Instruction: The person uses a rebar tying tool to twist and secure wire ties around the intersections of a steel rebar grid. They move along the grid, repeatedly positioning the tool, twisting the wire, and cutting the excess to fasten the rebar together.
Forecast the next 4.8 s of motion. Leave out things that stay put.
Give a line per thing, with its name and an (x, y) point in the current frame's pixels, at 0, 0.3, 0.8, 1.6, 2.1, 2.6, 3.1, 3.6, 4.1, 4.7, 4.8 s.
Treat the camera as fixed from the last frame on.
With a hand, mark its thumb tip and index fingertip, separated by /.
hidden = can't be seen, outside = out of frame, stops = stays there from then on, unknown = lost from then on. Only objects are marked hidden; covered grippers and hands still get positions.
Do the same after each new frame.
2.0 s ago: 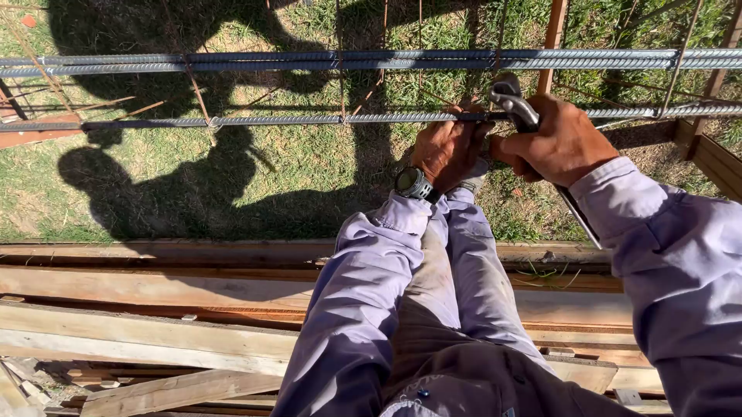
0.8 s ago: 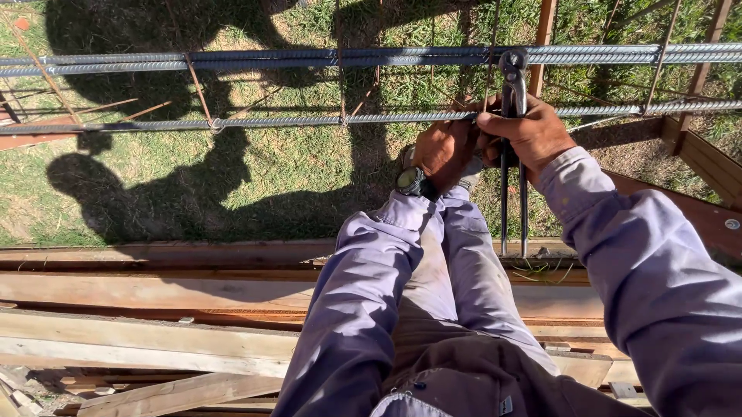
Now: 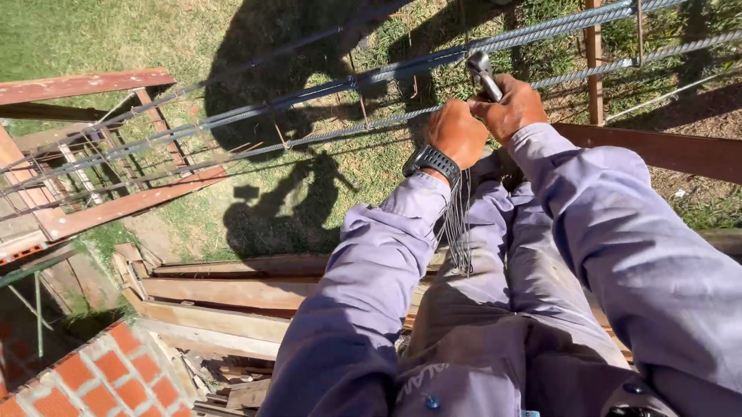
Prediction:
steel tying pliers: (492, 88) (488, 88) (493, 91) (500, 205) (487, 187) (481, 186) (478, 163) (466, 186) (481, 169) (475, 161) (473, 172)
bundle of tie wires: (457, 208) (459, 196) (466, 210) (440, 207) (438, 207) (446, 215) (450, 214) (455, 213) (489, 177) (486, 203) (475, 206)
left hand: (472, 124)/(481, 117) (479, 123)/(488, 125) (473, 127)/(464, 132) (460, 139)/(474, 130) (464, 135)/(470, 127) (472, 134)/(466, 131) (506, 153)/(481, 160) (477, 135)/(472, 163) (467, 74)/(484, 76) (517, 154)/(503, 184) (510, 167)/(489, 181)
right hand: (472, 106)/(479, 94) (482, 106)/(480, 101) (468, 105)/(481, 104) (495, 234)/(498, 209) (480, 215)/(486, 193) (469, 199)/(471, 216) (461, 219)/(472, 215) (438, 237)/(443, 242) (479, 214)/(487, 213) (480, 225)/(488, 221) (457, 240)/(473, 225)

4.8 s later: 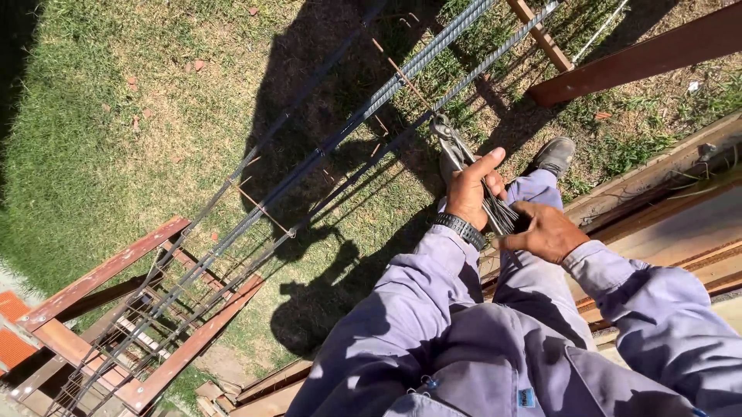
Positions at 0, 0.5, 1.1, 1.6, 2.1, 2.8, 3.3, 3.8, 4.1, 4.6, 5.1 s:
steel tying pliers: (473, 171) (477, 184) (487, 187) (482, 183) (549, 184) (641, 183) outside outside outside outside outside
bundle of tie wires: (492, 203) (486, 199) (503, 213) (498, 204) (527, 234) (542, 202) (613, 192) (601, 240) (641, 226) (715, 245) outside
left hand: (504, 149)/(492, 172) (475, 144)/(483, 167) (508, 152)/(497, 178) (511, 152)/(482, 171) (555, 205)/(549, 197) (574, 206)/(562, 205) (628, 210)/(646, 189) (663, 224)/(642, 220) (682, 204)/(661, 176) (669, 249)/(656, 229) outside
right hand: (494, 243)/(503, 220) (485, 245)/(494, 251) (498, 249)/(506, 235) (490, 248)/(512, 216) (531, 220)/(530, 233) unknown

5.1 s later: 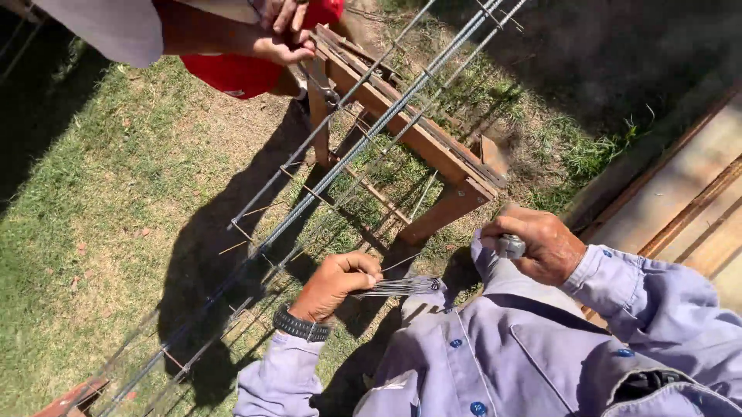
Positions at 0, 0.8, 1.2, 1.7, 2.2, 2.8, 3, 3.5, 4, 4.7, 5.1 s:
steel tying pliers: (512, 246) outside outside outside outside outside outside outside outside outside outside
bundle of tie wires: (394, 286) outside outside outside outside outside outside outside outside outside outside
long steel rebar rod: (348, 193) (348, 193) (348, 193) (348, 193) (348, 193) (348, 193) (348, 193) (348, 193) (348, 193) outside outside
left hand: (373, 281)/(378, 273) outside outside outside outside outside outside outside outside outside outside
right hand: (486, 241)/(481, 237) outside outside outside outside outside outside outside outside outside outside

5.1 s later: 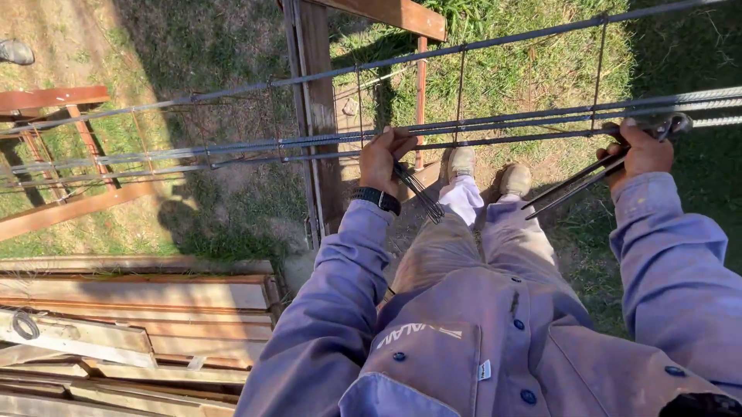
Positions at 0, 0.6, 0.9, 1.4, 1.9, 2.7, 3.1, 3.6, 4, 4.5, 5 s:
steel tying pliers: (609, 164) (616, 180) (693, 189) (605, 153) (516, 151) (562, 149) (530, 176) (557, 166) (533, 160) (502, 147) (493, 142)
bundle of tie wires: (415, 188) (422, 186) (398, 193) (389, 228) (404, 212) (430, 199) (455, 221) (426, 205) (420, 187) (424, 178) (428, 170)
long steel rebar rod: (371, 152) (399, 155) (400, 159) (370, 160) stops
left hand: (389, 128)/(402, 130) (404, 121)/(418, 129) (368, 141)/(385, 153) (345, 189)/(365, 199) (390, 190)/(406, 201) (427, 208)/(428, 211) (472, 221)/(481, 212) (441, 206)/(446, 196) (450, 167)/(453, 146) (461, 160)/(466, 154) (465, 159)/(468, 149)
right hand: (624, 119)/(625, 126) (625, 130)/(625, 138) (670, 125)/(666, 132) (597, 178)/(585, 176) (538, 177)/(546, 164) (520, 156)/(518, 145) (499, 175)/(499, 181) (524, 155)/(525, 161) (502, 145)/(505, 148) (471, 130)/(474, 135) (457, 124)/(465, 130)

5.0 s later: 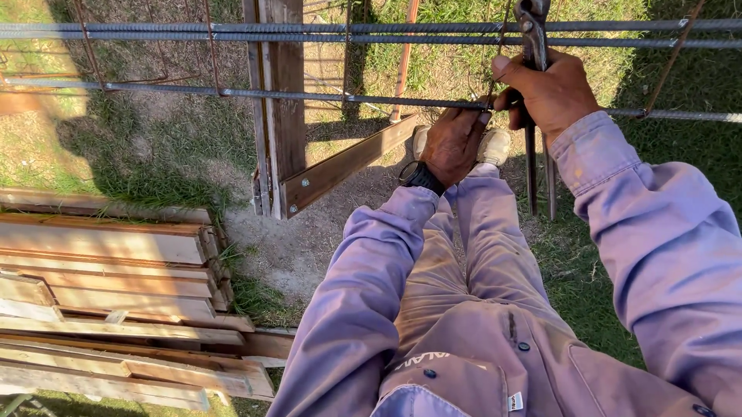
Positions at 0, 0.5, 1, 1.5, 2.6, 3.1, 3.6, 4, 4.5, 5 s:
steel tying pliers: (538, 98) (524, 117) (515, 135) (536, 115) (516, 132) (517, 130) (507, 94) (491, 86) (499, 83) (516, 129)
bundle of tie wires: (431, 125) (427, 126) (407, 123) (407, 137) (409, 136) (415, 147) hidden hidden hidden (448, 250)
left hand: (484, 117)/(487, 104) (484, 119)/(487, 104) (492, 123)/(486, 104) (500, 122)/(487, 123) (492, 115)/(488, 113) (489, 125)/(484, 119) (476, 134)/(466, 113) (492, 103)/(470, 117) (466, 110)/(464, 115) (482, 130)/(489, 122)
right hand: (492, 64)/(500, 75) (484, 103)/(492, 102) (495, 137)/(502, 117) (510, 131)/(527, 120) (520, 77)/(500, 91) (481, 105)/(493, 101) (480, 94)/(499, 97) (472, 97)/(481, 96) (480, 97)/(485, 100) (483, 102)/(497, 113)

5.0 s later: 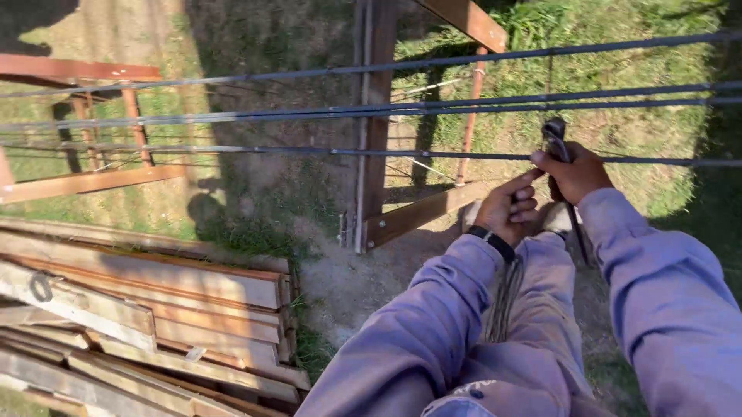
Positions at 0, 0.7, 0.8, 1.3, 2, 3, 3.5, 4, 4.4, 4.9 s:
steel tying pliers: (565, 180) (610, 253) (603, 263) (566, 244) (547, 229) (546, 230) (539, 223) (545, 219) (545, 242) (538, 247)
bundle of tie wires: (506, 284) (482, 260) (493, 268) (494, 268) (533, 251) (546, 310) (543, 251) (554, 261) (555, 294) (540, 305)
left hand: (533, 179)/(539, 173) (530, 173)/(544, 170) (533, 174)/(545, 171) (533, 174)/(537, 171) (538, 180)/(538, 179) (571, 186)/(539, 196) (537, 133)/(543, 153) (585, 204)/(567, 224) (574, 209)/(565, 229) (565, 237)/(550, 244)
right hand: (533, 157)/(547, 167) (616, 296)/(608, 279) (612, 304)/(599, 279) (572, 273)/(560, 254) (536, 258)/(539, 280) (521, 276)/(530, 301) (524, 262)/(537, 265) (544, 284)/(556, 272) (520, 293)/(531, 302) (506, 302)/(513, 300)

